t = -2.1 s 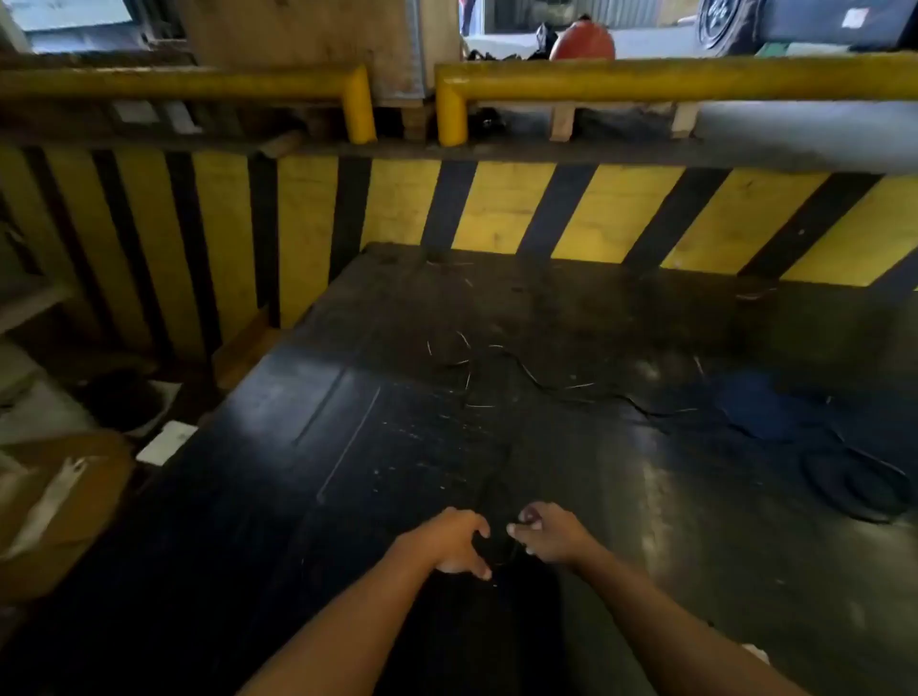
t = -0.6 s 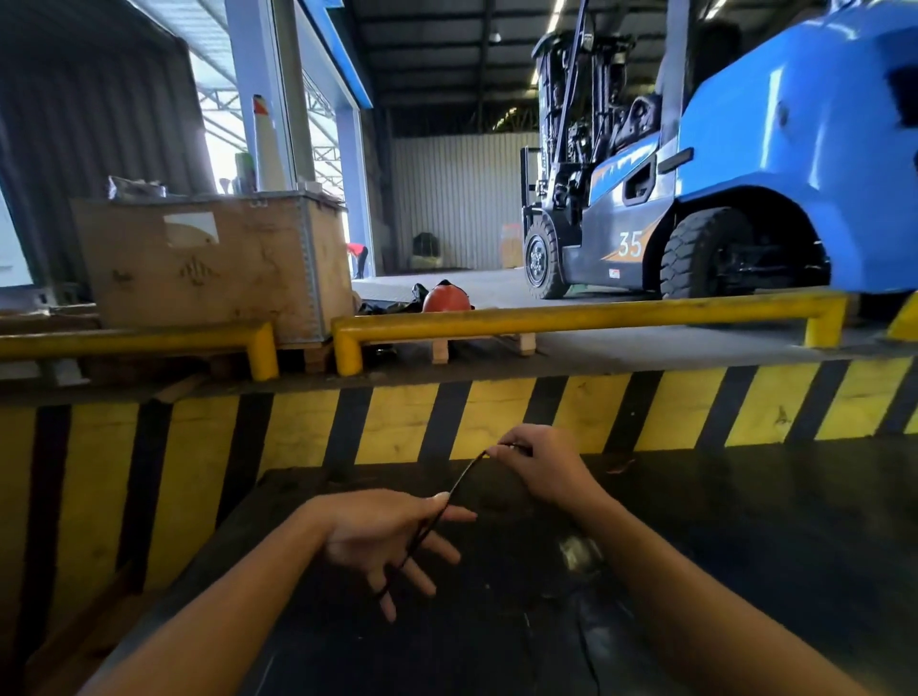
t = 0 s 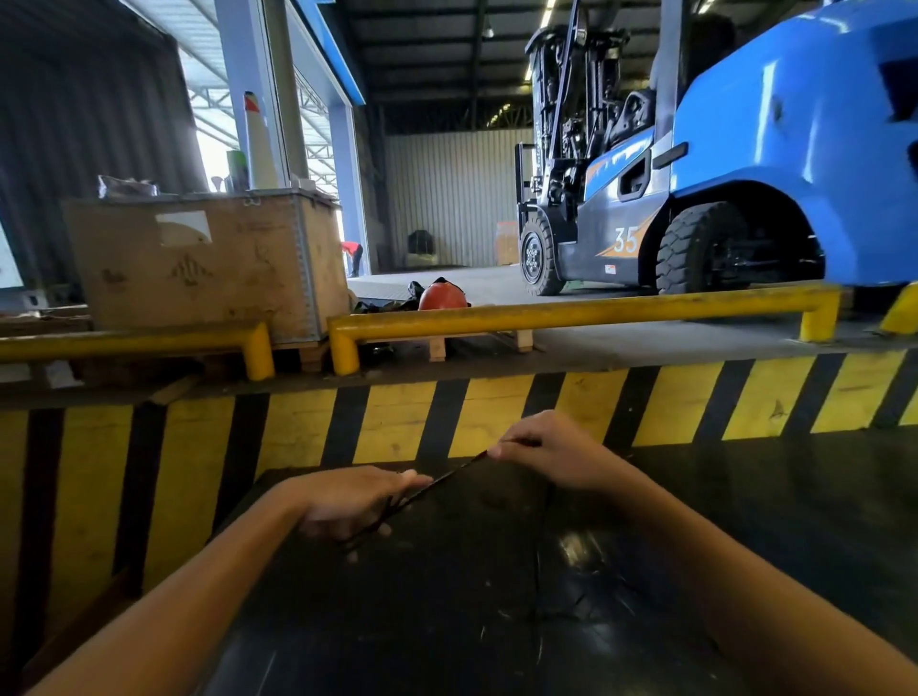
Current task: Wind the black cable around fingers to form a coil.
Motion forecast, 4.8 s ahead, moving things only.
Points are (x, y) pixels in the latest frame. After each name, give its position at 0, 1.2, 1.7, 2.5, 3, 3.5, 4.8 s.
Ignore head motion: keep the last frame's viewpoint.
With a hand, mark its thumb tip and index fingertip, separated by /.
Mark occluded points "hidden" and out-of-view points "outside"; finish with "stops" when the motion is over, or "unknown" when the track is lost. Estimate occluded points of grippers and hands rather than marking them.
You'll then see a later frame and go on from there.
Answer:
black cable: (409, 501) (397, 418) (433, 501) (435, 477) (409, 481) (418, 385) (420, 477)
left hand: (420, 472)/(437, 476) (389, 362)/(414, 342) (447, 439)/(491, 444) (437, 410)/(485, 411) (433, 442)/(451, 449) (403, 336)/(434, 323) (437, 415)/(477, 430)
right hand: (488, 448)/(488, 458) (418, 614)/(420, 627) (493, 453)/(489, 471) (471, 459)/(462, 480) (471, 439)/(482, 449) (408, 526)/(404, 555) (467, 411)/(454, 418)

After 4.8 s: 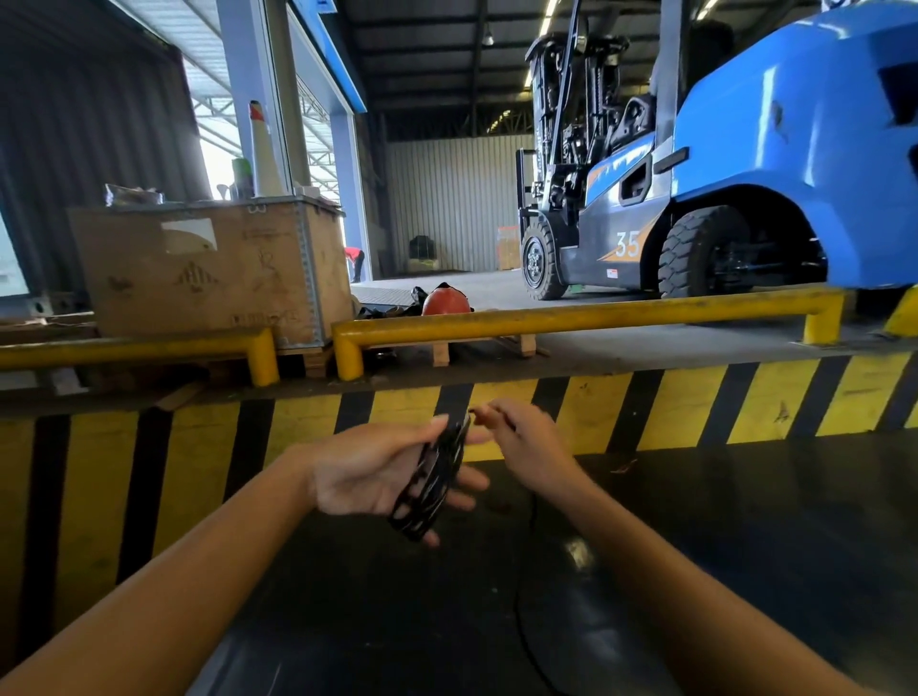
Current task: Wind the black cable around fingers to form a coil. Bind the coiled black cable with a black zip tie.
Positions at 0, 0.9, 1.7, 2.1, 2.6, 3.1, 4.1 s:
black cable: (432, 482) (437, 520) (440, 518) (480, 522) (555, 577) outside (629, 592)
black tie with white label: hidden hidden hidden hidden hidden outside (661, 512)
left hand: (449, 420)/(488, 435) (462, 459)/(502, 481) (461, 463)/(485, 482) (487, 447)/(512, 519) (574, 477)/(551, 535) outside (680, 521)/(654, 541)
right hand: (477, 416)/(464, 423) (511, 425)/(511, 441) (487, 472)/(489, 479) (521, 464)/(500, 485) (595, 534)/(573, 546) outside (649, 499)/(638, 495)

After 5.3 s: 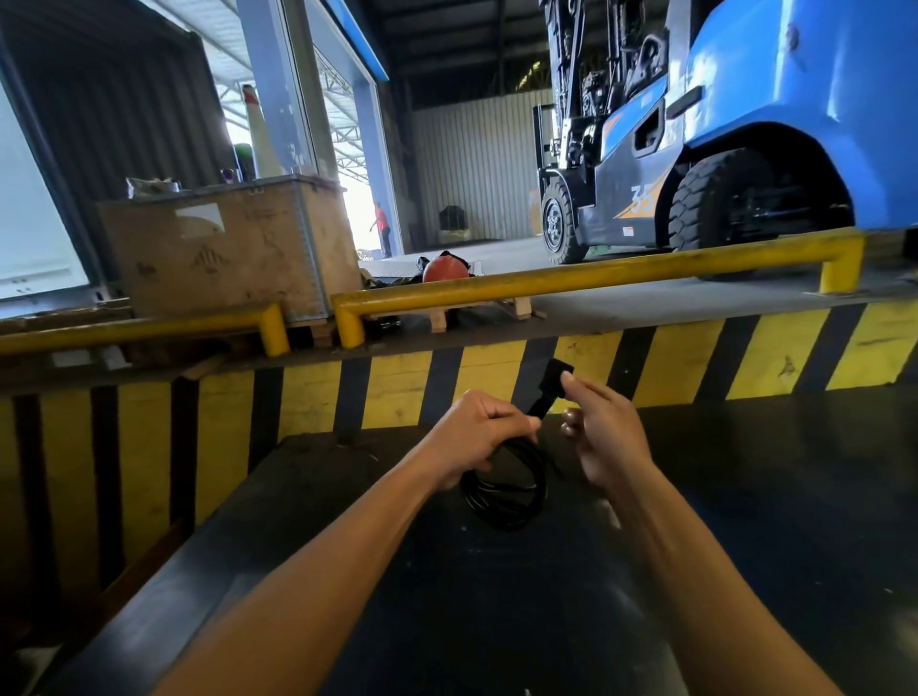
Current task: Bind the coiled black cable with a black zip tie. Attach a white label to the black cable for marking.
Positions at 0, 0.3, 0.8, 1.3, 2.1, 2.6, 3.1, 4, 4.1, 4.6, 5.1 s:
black cable: (503, 482) (499, 480) (498, 471) (507, 461) (512, 459) (519, 462) (514, 492) (483, 661) (480, 665) (506, 640) (542, 548)
black tie with white label: (551, 383) (556, 380) (553, 405) (528, 400) (517, 384) (540, 402) (535, 439) hidden hidden hidden (556, 582)
black tie with white label: outside outside outside outside outside outside outside outside outside (591, 601) (567, 495)
left hand: (539, 421)/(537, 446) (530, 414)/(528, 438) (516, 408)/(510, 430) (514, 393)/(518, 407) (506, 379)/(521, 382) (528, 396)/(546, 408) (531, 427)/(542, 448) (514, 621)/(499, 597) (510, 626)/(497, 602) (531, 598)/(538, 587) (548, 503)/(569, 510)
right hand: (565, 375)/(558, 378) (560, 389)/(556, 391) (552, 413)/(552, 405) (534, 413)/(517, 407) (522, 412)/(516, 396) (545, 407)/(536, 399) (541, 442)/(536, 428) outside outside (595, 596)/(601, 583) (567, 512)/(566, 479)

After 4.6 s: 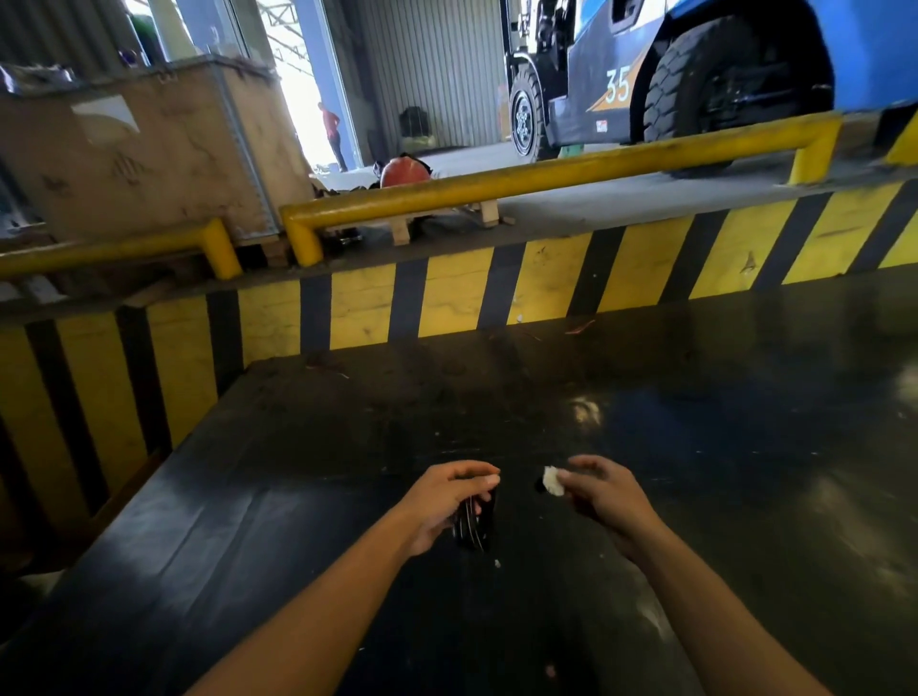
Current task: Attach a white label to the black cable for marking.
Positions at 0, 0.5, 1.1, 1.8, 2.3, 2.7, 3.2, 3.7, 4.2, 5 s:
black cable: (473, 519) (504, 436) (501, 421) (506, 411) (492, 397) (490, 384) (512, 382) (534, 344) (538, 359) (542, 401)
black tie with white label: hidden (517, 464) (507, 447) (512, 435) (500, 426) (496, 410) (524, 406) (547, 382) (542, 402) (534, 436)
black tie with white label: (552, 481) (527, 385) (526, 373) (567, 346) (546, 376) (544, 371) (537, 353) (543, 334) (531, 328) (558, 357)
left hand: (496, 482)/(503, 473) (510, 394)/(529, 399) (524, 362)/(534, 385) (526, 361)/(529, 384) (515, 347)/(517, 371) (503, 337)/(519, 335) (518, 336)/(533, 325) (519, 351)/(522, 329) (533, 364)/(522, 338) (538, 396)/(556, 354)
right hand: (556, 476)/(562, 465) (527, 400)/(527, 370) (531, 383)/(525, 376) (586, 338)/(573, 346) (544, 378)/(546, 378) (549, 371)/(548, 371) (522, 363)/(528, 348) (555, 336)/(553, 335) (545, 341)/(549, 351) (555, 360)/(550, 354)

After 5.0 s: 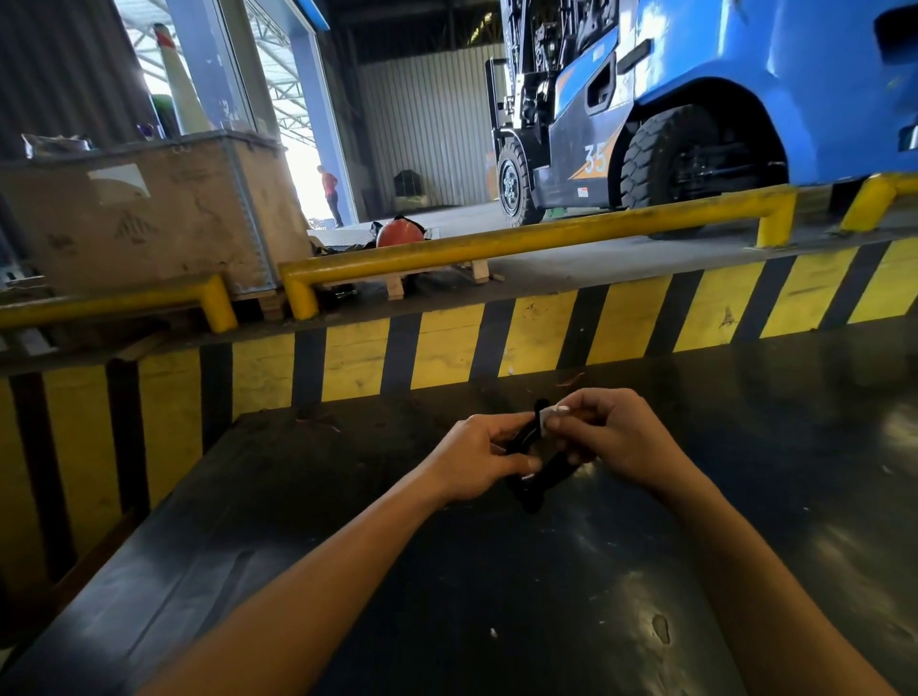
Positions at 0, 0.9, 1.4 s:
black cable: (536, 462) (502, 487) (499, 573)
black tie with white label: (529, 498) (469, 507) (462, 565)
black tie with white label: (551, 419) (535, 459) (537, 563)
left hand: (532, 457)/(548, 415) (497, 492)/(502, 455) (478, 572)/(479, 566)
right hand: (548, 422)/(543, 417) (536, 454)/(526, 454) (523, 571)/(529, 557)

